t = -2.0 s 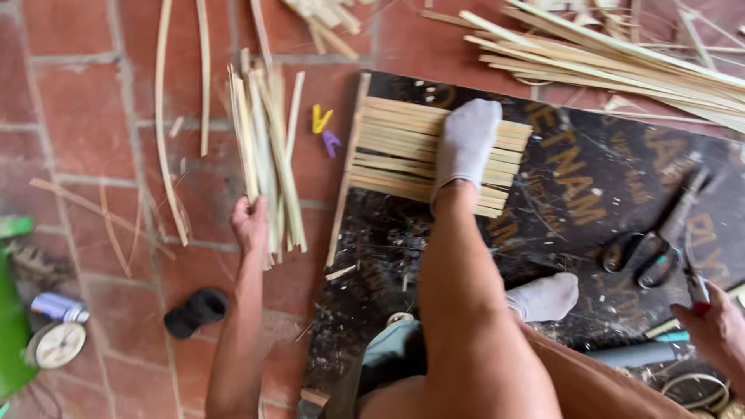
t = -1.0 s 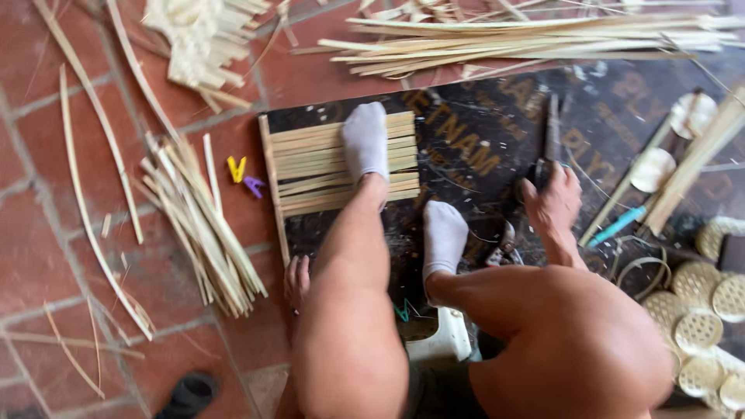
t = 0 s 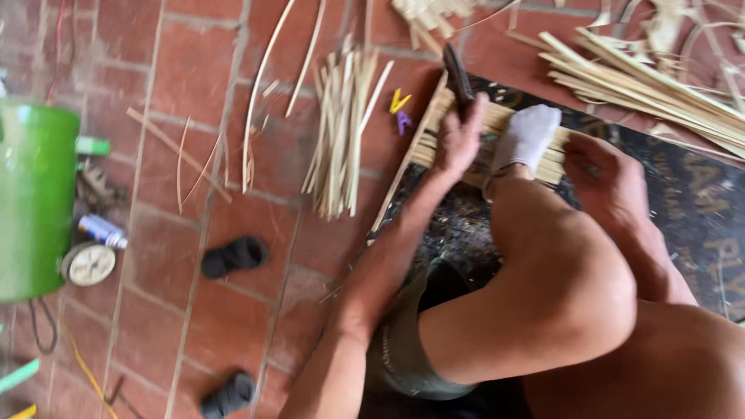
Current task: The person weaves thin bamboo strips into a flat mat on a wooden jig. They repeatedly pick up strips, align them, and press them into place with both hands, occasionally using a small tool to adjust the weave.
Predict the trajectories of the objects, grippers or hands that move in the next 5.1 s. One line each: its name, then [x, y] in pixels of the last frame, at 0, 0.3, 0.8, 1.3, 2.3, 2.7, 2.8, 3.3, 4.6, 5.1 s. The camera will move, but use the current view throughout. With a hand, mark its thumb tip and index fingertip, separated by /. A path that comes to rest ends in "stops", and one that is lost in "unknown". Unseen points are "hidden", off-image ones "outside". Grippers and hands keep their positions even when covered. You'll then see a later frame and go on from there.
black metal scissors: [461, 91] [273, 213] [277, 251] [302, 233] stops
bunch of short flat bamboo strips: [487, 137] [487, 137] [487, 137] [487, 137] [508, 144] [501, 140] [499, 141] [484, 150] [517, 168] [645, 225]
left hand: [477, 95]/[476, 98] [287, 187]/[266, 190] [292, 228]/[264, 224] [430, 210]/[415, 181] [442, 199]/[441, 171] [443, 201]/[438, 177] [444, 201]/[438, 177] [446, 200]/[441, 178] [443, 201]/[438, 177] [436, 203]/[429, 182]
right hand: [568, 164]/[568, 144] [586, 232]/[591, 220] [580, 302]/[587, 296] [583, 173]/[582, 167] [531, 147]/[531, 127] [511, 141]/[511, 118] [508, 143]/[510, 118] [497, 178]/[495, 148] [520, 170]/[526, 173] [598, 271]/[604, 273]

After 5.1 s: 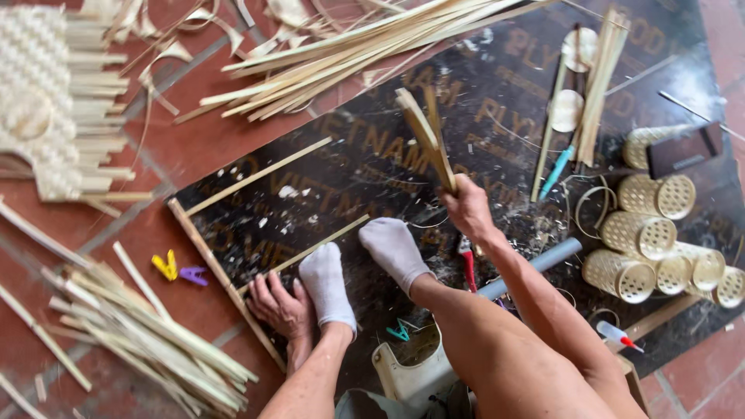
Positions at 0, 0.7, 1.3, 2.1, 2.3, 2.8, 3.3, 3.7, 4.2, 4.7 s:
bunch of short flat bamboo strips: [428, 137] [674, 37] [530, 104] stops
short flat bamboo strip: [258, 176] [258, 176] [258, 176] [258, 176] [255, 167] [360, 155] [347, 172] [363, 159] [366, 167] [385, 151]
short flat bamboo strip: [305, 253] [305, 253] [305, 253] [312, 237] [312, 237] [300, 218] [343, 188] [357, 167] [361, 167] [379, 155]
greenish bamboo strip: [549, 128] [549, 128] [548, 126] [499, 114] stops
left hand: [296, 278]/[271, 271] [289, 279]/[272, 269] [288, 269]/[279, 262] [291, 257]/[286, 253] [291, 258]/[287, 252] [293, 260]/[292, 252] [344, 218]/[348, 210] [352, 195]/[354, 183] [361, 174]/[363, 157] [386, 225]/[394, 215]
right hand: [443, 192]/[447, 189] [370, 246]/[373, 247] [371, 246]/[374, 248] [348, 141]/[344, 128] [308, 143]/[306, 133] [379, 126]/[378, 124] [347, 133]/[343, 123] [361, 148]/[361, 139] [370, 175]/[360, 163] [380, 131]/[378, 132]

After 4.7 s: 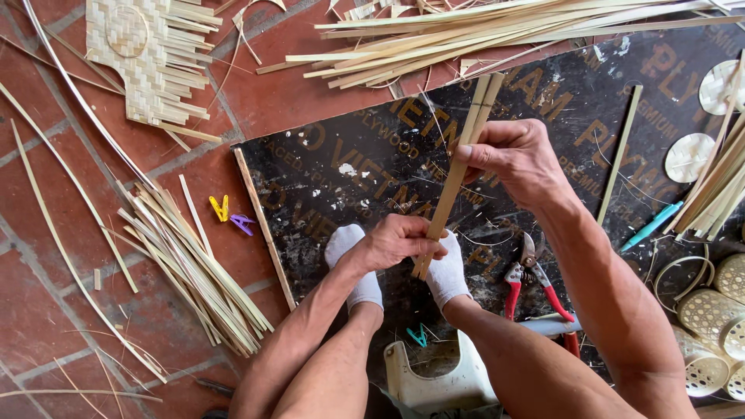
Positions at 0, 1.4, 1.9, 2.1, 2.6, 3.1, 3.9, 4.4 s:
red-handled pruning shears: [527, 268] [527, 268] [522, 275] [523, 269] [482, 255] [482, 257] [526, 267] [524, 248]
short flat bamboo strip: [460, 172] [427, 253] [403, 262] [389, 256] [387, 251] [388, 256] [389, 238] [396, 195]
short flat bamboo strip: [452, 175] [419, 250] [398, 258] [384, 254] [383, 250] [384, 256] [385, 237] [398, 197]
left hand: [435, 244]/[446, 234] [423, 258]/[431, 256] [402, 264]/[411, 263] [390, 259]/[397, 258] [384, 259]/[394, 257] [388, 263]/[397, 262] [383, 248]/[393, 245] [364, 198]/[367, 189]
right hand: [462, 150]/[459, 148] [453, 228]/[447, 229] [501, 306]/[539, 272] [509, 292]/[514, 282] [474, 276]/[473, 243] [474, 276]/[474, 248] [498, 248]/[519, 217] [451, 181]/[449, 177]

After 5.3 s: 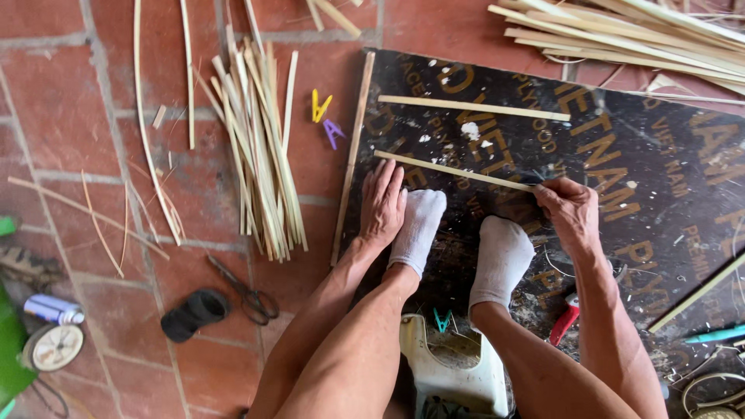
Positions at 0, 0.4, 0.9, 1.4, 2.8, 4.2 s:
short flat bamboo strip: [460, 172] [447, 186] [439, 184] [442, 187] [444, 176] [437, 183]
left hand: [406, 191]/[400, 167] [405, 203]/[395, 174] [404, 204]/[387, 172] [401, 206]/[392, 178] [408, 197]/[397, 166] [400, 199]/[395, 172]
right hand: [537, 188]/[534, 189] [514, 203]/[517, 200] [502, 200]/[521, 201] [507, 206]/[516, 205] [514, 192]/[520, 190] [500, 201]/[507, 200]

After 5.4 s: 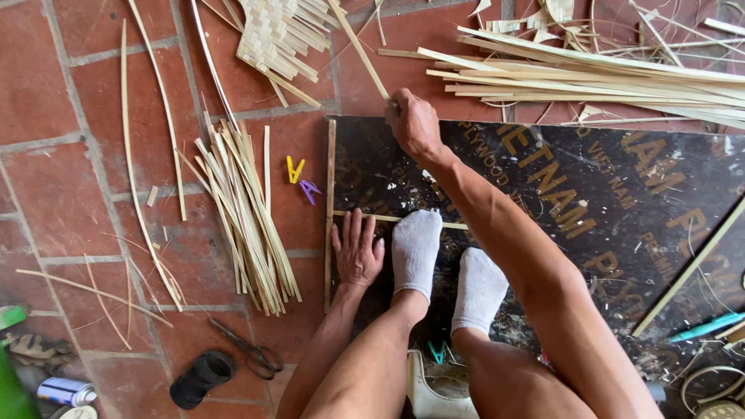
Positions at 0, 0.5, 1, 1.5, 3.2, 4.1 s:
short flat bamboo strip: [361, 52] [386, 92] stops
long flat bamboo strip: hidden hidden [636, 63] [505, 207] [524, 233] [524, 233]
small bunch of long bamboo strips: hidden hidden hidden hidden [634, 80] [572, 164]
right hand: [377, 95]/[388, 92] [671, 104]/[683, 52] [702, 65]/[705, 64] [529, 205]/[525, 196] [666, 62]/[677, 70] [544, 164]/[534, 163]

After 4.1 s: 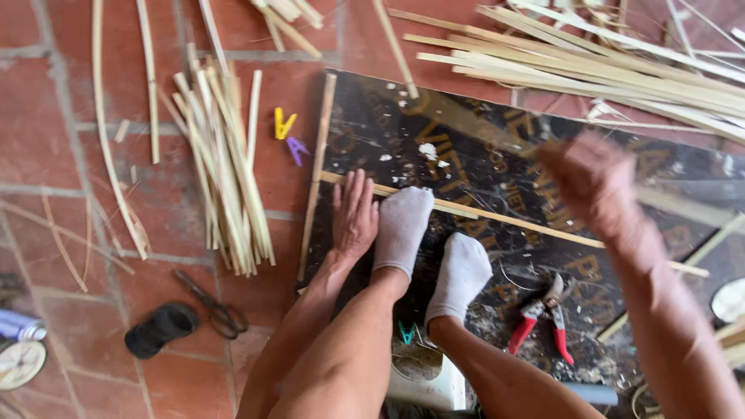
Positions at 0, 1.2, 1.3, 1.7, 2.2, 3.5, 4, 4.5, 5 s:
small bunch of long bamboo strips: [576, 163] [481, 202] [475, 196] [399, 156] [419, 144] [398, 127] [470, 203] [478, 206] [508, 190]
left hand: [375, 204]/[368, 178] [345, 156]/[347, 157] [317, 147]/[319, 147] [404, 169]/[409, 164] [432, 178]/[438, 172] [437, 180]/[440, 171] [394, 169]/[394, 160] [403, 177]/[406, 173] [386, 186]/[377, 169]
right hand: [547, 159]/[537, 157] [512, 217]/[511, 209] [543, 220]/[539, 217] [483, 230]/[476, 231] [681, 84]/[653, 84] [460, 222]/[455, 221] [523, 224]/[520, 226] [510, 218]/[509, 223] [523, 199]/[533, 194]

